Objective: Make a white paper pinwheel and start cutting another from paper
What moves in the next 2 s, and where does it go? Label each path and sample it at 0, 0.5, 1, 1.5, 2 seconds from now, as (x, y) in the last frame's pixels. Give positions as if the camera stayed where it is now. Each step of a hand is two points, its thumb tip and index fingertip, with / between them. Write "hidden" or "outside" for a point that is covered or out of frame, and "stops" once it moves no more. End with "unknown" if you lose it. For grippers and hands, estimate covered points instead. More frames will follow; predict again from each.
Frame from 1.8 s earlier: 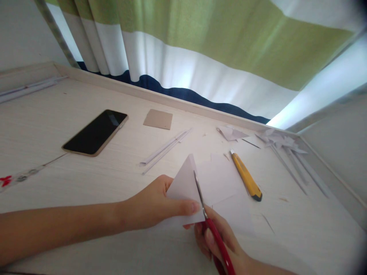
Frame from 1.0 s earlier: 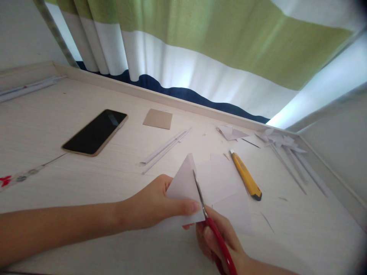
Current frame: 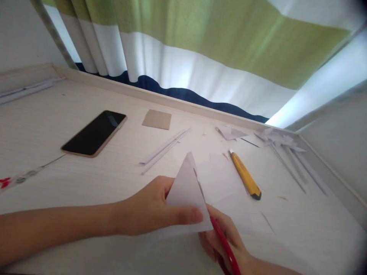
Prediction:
folded white paper triangle: (186, 195) (183, 205) (181, 206) (181, 210) (180, 212)
left hand: (202, 217)/(200, 215) (194, 181)/(190, 196) (193, 180)/(184, 200) stops
right hand: (212, 233)/(206, 238) (206, 231)/(206, 237) (206, 233)/(205, 239) (208, 233)/(202, 235) (208, 233)/(196, 230)

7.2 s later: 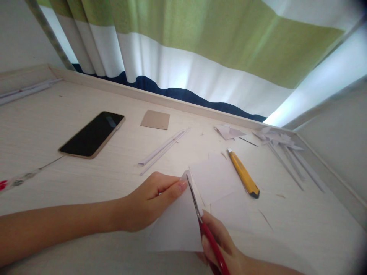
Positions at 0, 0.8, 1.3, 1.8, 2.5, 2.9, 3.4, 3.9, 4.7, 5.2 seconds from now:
red-handled scissors: (203, 226) (203, 227) (202, 226) (201, 225) (202, 226) (201, 226) (201, 225) (212, 194) (222, 169) (212, 180)
folded white paper triangle: (178, 223) (177, 223) (176, 231) (177, 232) (176, 232) (176, 232) (175, 232) (175, 222) (155, 169) (150, 175)
left hand: (185, 183)/(166, 204) (186, 183)/(167, 203) (186, 185)/(168, 206) (187, 187)/(168, 208) (187, 187)/(167, 207) (187, 187)/(166, 207) (187, 188)/(167, 207) (185, 180)/(169, 200) (141, 147)/(164, 150) (153, 156)/(154, 149)
right hand: (202, 254)/(181, 224) (203, 247)/(189, 243) unknown

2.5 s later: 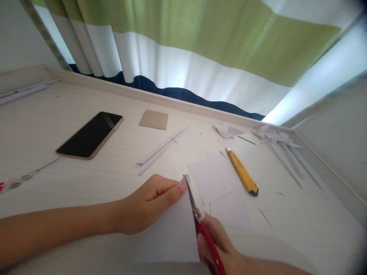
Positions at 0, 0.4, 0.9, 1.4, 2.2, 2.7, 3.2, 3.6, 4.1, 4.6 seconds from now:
red-handled scissors: (200, 225) (200, 225) (200, 224) (211, 193) (222, 170) (211, 182) (261, 232) stops
folded white paper triangle: (174, 231) (174, 232) (174, 232) (174, 222) (154, 169) (149, 175) (163, 198) (186, 186) (188, 197) (189, 202)
left hand: (185, 186)/(166, 206) (185, 186)/(165, 207) (185, 188)/(166, 207) (183, 180)/(168, 199) (139, 147)/(162, 150) (151, 156)/(152, 149) (172, 178)/(170, 166) (181, 190)/(183, 180) (184, 201)/(183, 195) (185, 200)/(186, 198)
right hand: (201, 244)/(187, 242) (201, 245)/(190, 243) (202, 239)/(194, 243) (203, 200)/(205, 208) (217, 172)/(217, 164) (214, 173)/(211, 170) (174, 198)/(178, 186) (202, 182)/(201, 175) (205, 191)/(197, 180) (202, 189)/(195, 178)

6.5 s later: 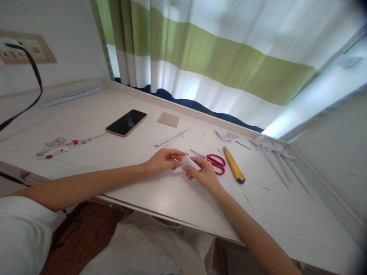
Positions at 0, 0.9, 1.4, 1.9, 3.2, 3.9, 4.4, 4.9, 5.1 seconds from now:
folded white paper triangle: (188, 164) (197, 156) (196, 158) (196, 160) (196, 165) (196, 165) (196, 166) (194, 163) (193, 163)
left hand: (184, 164)/(188, 156) (185, 165)/(185, 162) (185, 166)/(183, 162) (181, 165)/(182, 164) (181, 171)/(185, 168) (182, 171)/(184, 169) (181, 170)/(184, 169) stops
right hand: (184, 168)/(184, 163) (196, 159)/(197, 156) (194, 160)/(199, 158) (193, 164)/(194, 159) (191, 168)/(190, 165) (191, 169)/(190, 166) (191, 170)/(189, 166) (196, 167)/(195, 162) (196, 166)/(195, 162)

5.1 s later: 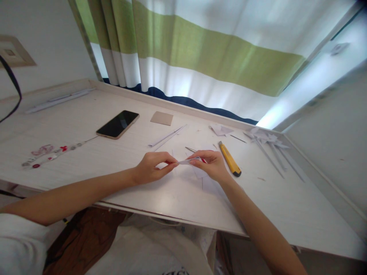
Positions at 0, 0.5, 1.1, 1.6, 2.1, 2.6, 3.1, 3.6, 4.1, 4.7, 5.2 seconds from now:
left hand: (176, 166)/(176, 166) (176, 165)/(176, 165) (175, 164)/(175, 165) (171, 164)/(174, 162) (172, 166)/(175, 164) (175, 162)/(174, 162) (173, 160)/(172, 162) (174, 160)/(172, 162) (176, 160)/(173, 162) (176, 160)/(172, 161) (176, 157)/(173, 159)
right hand: (191, 163)/(189, 160) (191, 163)/(189, 159) (192, 161)/(189, 154) (194, 159)/(191, 157) (194, 161)/(191, 159) (195, 156)/(194, 159) (193, 158)/(192, 149) (192, 155)/(190, 154) (194, 155)/(194, 157) (192, 154)/(191, 157) (191, 153)/(191, 156)

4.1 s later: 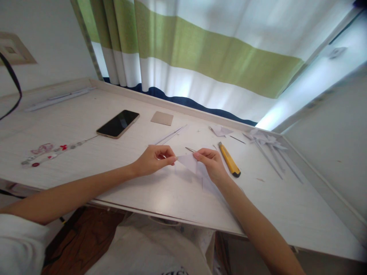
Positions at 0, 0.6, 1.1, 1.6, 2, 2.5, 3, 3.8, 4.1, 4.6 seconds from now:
right hand: (194, 155)/(195, 157) (193, 155)/(191, 157) (191, 153)/(191, 156) (190, 156)/(194, 158) (191, 155)/(191, 157) (193, 156)/(194, 158) (194, 157)/(192, 157) (195, 156)/(192, 154) (193, 157)/(192, 157) (192, 157)/(199, 168)

